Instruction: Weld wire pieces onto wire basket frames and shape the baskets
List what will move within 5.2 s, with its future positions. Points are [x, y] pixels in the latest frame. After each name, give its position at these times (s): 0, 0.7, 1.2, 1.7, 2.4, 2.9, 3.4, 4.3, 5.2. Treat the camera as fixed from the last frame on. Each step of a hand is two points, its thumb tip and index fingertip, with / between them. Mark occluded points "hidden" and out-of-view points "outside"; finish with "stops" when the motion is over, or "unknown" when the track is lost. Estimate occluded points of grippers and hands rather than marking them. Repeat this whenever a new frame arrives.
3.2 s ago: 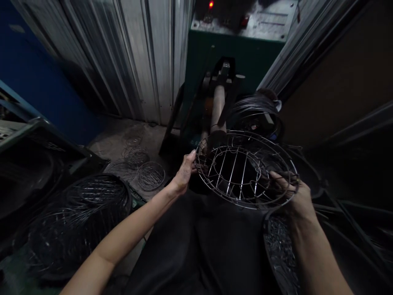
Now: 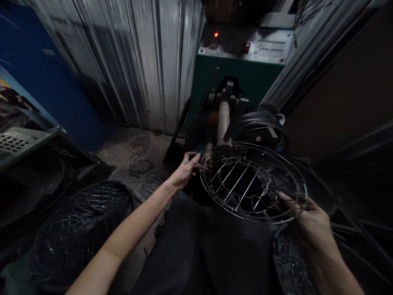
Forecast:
round wire basket with center grate: [252, 182] [257, 172] [247, 218] [196, 202] [206, 171] [208, 164] [207, 173] [199, 178] [200, 161]
left hand: [201, 153]/[199, 156] [202, 161]/[205, 165] [201, 191]/[201, 193] [160, 181]/[161, 177] [185, 133]/[179, 138] [187, 116]/[183, 123] [194, 140]/[187, 139] [176, 156]/[170, 152] [190, 135]/[179, 133]
right hand: [276, 193]/[286, 193] [290, 186]/[314, 188] [272, 230]/[282, 233] [222, 203]/[220, 204] [225, 184]/[224, 185] [226, 184]/[223, 185] [222, 187]/[221, 188] [218, 188]/[218, 190] [215, 177]/[215, 178]

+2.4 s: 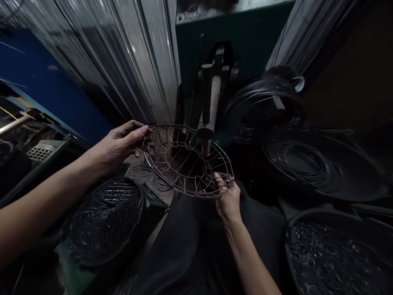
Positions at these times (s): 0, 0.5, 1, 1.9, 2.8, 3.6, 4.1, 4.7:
round wire basket with center grate: [187, 161] [184, 154] [183, 163] [178, 169] [180, 151] [178, 151] [183, 152] [180, 156]
left hand: [148, 123]/[149, 129] [139, 103]/[143, 112] [141, 130]/[143, 130] [127, 151]/[134, 146] [142, 124]/[142, 124] [138, 143]/[138, 140] [152, 141]/[145, 137] [138, 161]/[137, 157]
right hand: [215, 172]/[217, 173] [213, 173]/[214, 174] [210, 176]/[213, 177] [207, 177]/[211, 178] [206, 165]/[209, 166] [210, 159]/[212, 160] [209, 157]/[211, 159] [212, 153]/[216, 156]

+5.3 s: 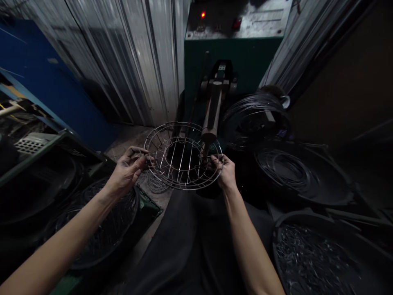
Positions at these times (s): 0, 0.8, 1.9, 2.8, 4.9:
round wire basket with center grate: [183, 156] [181, 158] [156, 170] [181, 218] [163, 169]
left hand: [146, 157]/[143, 153] [141, 163]/[141, 159] [139, 192]/[150, 171] [62, 243]/[88, 231] [150, 159]/[150, 156]
right hand: [211, 156]/[214, 159] [209, 155]/[212, 158] [160, 184]/[155, 174] [203, 183]/[201, 185] unknown

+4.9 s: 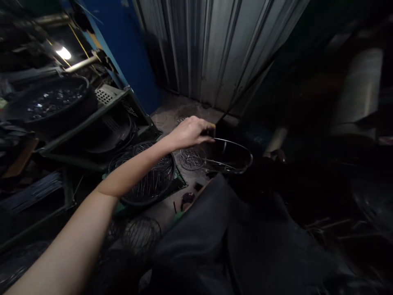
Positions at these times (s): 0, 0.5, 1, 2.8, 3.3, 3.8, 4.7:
wire basket frame with open center: hidden hidden [233, 230] [243, 226] [243, 226] [243, 226] [242, 231]
large wire ring: hidden hidden hidden hidden hidden [254, 240] [242, 227]
left hand: [214, 139]/[213, 135] [191, 143]/[190, 140] [231, 206]/[236, 187] [218, 172]/[218, 168] [208, 173]/[214, 170] [221, 190]/[227, 186] [213, 193]/[219, 187]

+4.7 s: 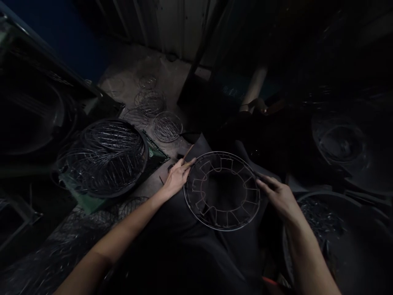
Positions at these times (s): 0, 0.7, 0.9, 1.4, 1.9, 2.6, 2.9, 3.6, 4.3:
wire basket frame with open center: [222, 192] [218, 195] [222, 193] [221, 192] [221, 192] [210, 180] [206, 184] [197, 175] [197, 177]
large wire ring: [222, 191] [223, 197] [227, 193] [226, 191] [230, 192] [217, 180] [212, 185] [201, 174] [200, 177]
left hand: [190, 167]/[195, 159] [217, 154]/[216, 149] [230, 154]/[227, 155] [240, 155]/[235, 159] [244, 156]/[234, 159] [206, 142]/[201, 143] [196, 144]/[191, 145] [188, 145]/[181, 147] [187, 144]/[181, 145]
right hand: [256, 180]/[253, 174] [264, 191]/[256, 183] [267, 188]/[259, 182] [265, 185]/[258, 180] [270, 185]/[259, 175] [261, 185]/[255, 178] [255, 188]/[247, 183] [235, 181]/[233, 181] [238, 169]/[235, 162]

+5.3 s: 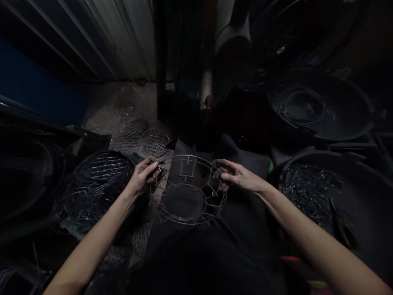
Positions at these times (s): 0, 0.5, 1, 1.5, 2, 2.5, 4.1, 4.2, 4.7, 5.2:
wire basket frame with open center: [188, 191] [185, 183] [185, 174] [182, 177] [189, 172] [185, 168] [185, 167] [185, 160] [207, 202] [214, 207]
large wire ring: [188, 189] [185, 182] [185, 174] [182, 176] [188, 171] [184, 168] [185, 166] [185, 160] [207, 202] [214, 206]
right hand: [220, 174]/[211, 161] [216, 175]/[211, 168] [218, 175]/[213, 167] [209, 179]/[209, 180] [208, 201]/[214, 181] [193, 198]/[209, 179] [193, 199]/[205, 184] [200, 200]/[204, 188] [261, 207]/[254, 195] [247, 181]/[249, 179]

